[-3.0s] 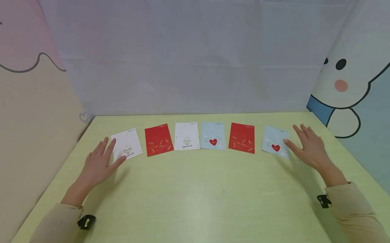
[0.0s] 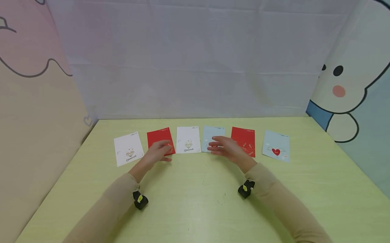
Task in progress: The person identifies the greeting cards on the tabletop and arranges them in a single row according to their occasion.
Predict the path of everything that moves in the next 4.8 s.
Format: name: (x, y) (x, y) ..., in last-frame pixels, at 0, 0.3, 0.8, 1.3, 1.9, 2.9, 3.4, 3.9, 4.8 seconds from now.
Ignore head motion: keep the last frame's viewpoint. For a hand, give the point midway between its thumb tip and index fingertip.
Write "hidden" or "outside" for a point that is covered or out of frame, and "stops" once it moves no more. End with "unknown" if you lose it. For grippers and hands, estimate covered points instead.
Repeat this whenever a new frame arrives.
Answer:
white greeting card with gold diamond: (188, 140) (188, 140) (188, 140) (188, 140) (188, 140) (187, 139) (186, 137) (182, 140) (168, 155)
left hand: (170, 145) (173, 144) (174, 144) (175, 145) (176, 145) (174, 145) (173, 143) (168, 144) (153, 158)
right hand: (212, 139) (205, 141) (202, 141) (202, 141) (201, 142) (198, 143) (198, 143) (195, 143) (181, 154)

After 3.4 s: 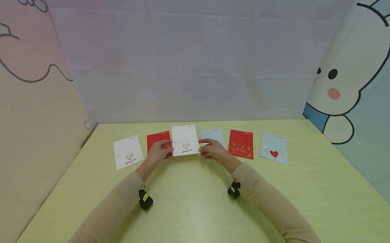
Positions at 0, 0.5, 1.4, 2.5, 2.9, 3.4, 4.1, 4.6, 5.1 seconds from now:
white greeting card with gold diamond: (185, 140) (181, 143) (167, 157) (143, 179) (137, 185) (132, 190) stops
left hand: (172, 145) (167, 147) (152, 160) (127, 182) (121, 188) (116, 193) (114, 195) (114, 195) (111, 177)
right hand: (197, 146) (194, 145) (180, 156) (157, 177) (151, 184) (146, 188) (144, 189) (144, 187) (148, 173)

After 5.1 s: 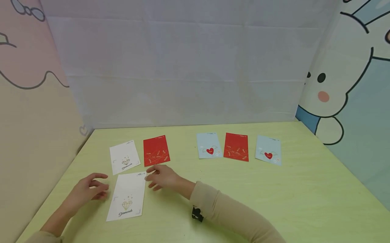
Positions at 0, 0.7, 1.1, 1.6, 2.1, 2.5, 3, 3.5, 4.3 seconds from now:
left hand: (108, 182) (106, 163) (104, 164) (105, 164) (107, 164) (105, 164) (106, 164) (109, 165) (117, 164)
right hand: (145, 176) (150, 157) (146, 155) (140, 155) (137, 157) (138, 157) (135, 159) (134, 162) (141, 161)

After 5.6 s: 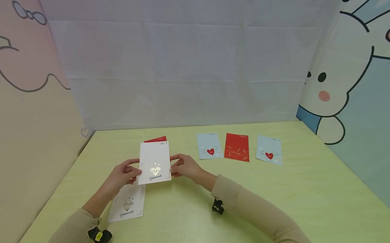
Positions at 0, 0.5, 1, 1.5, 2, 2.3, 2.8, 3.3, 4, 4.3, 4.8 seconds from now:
white greeting card with gold diamond: (155, 163) (162, 172) (163, 180) (162, 190) (161, 193) stops
left hand: (139, 165) (146, 173) (148, 180) (147, 189) (146, 193) (146, 192) (147, 189) (147, 189) (148, 187) (151, 179) (156, 171)
right hand: (168, 165) (175, 166) (176, 175) (176, 183) (174, 186) (173, 186) (173, 185) (172, 185) (175, 181) (182, 171) (197, 160)

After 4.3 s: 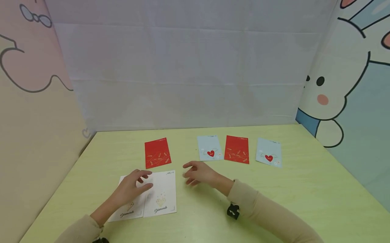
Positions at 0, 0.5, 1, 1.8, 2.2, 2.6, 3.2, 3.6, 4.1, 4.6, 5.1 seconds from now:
left hand: (151, 180) (157, 171) (169, 166) (186, 158) (193, 154) (197, 153) stops
right hand: (182, 172) (198, 161) (210, 155) (223, 147) (224, 146) (223, 146) (224, 146) (222, 147) (220, 148) (219, 150) (219, 152)

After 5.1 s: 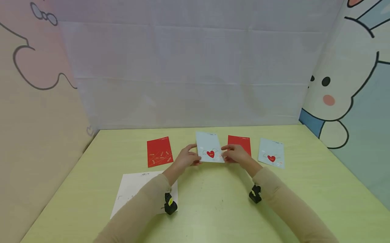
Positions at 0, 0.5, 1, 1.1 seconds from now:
light blue greeting card with red heart: (209, 147) (207, 152) (204, 160) (204, 162)
left hand: (198, 151) (195, 156) (190, 162) (189, 163)
right hand: (221, 152) (219, 156) (217, 163) (216, 164)

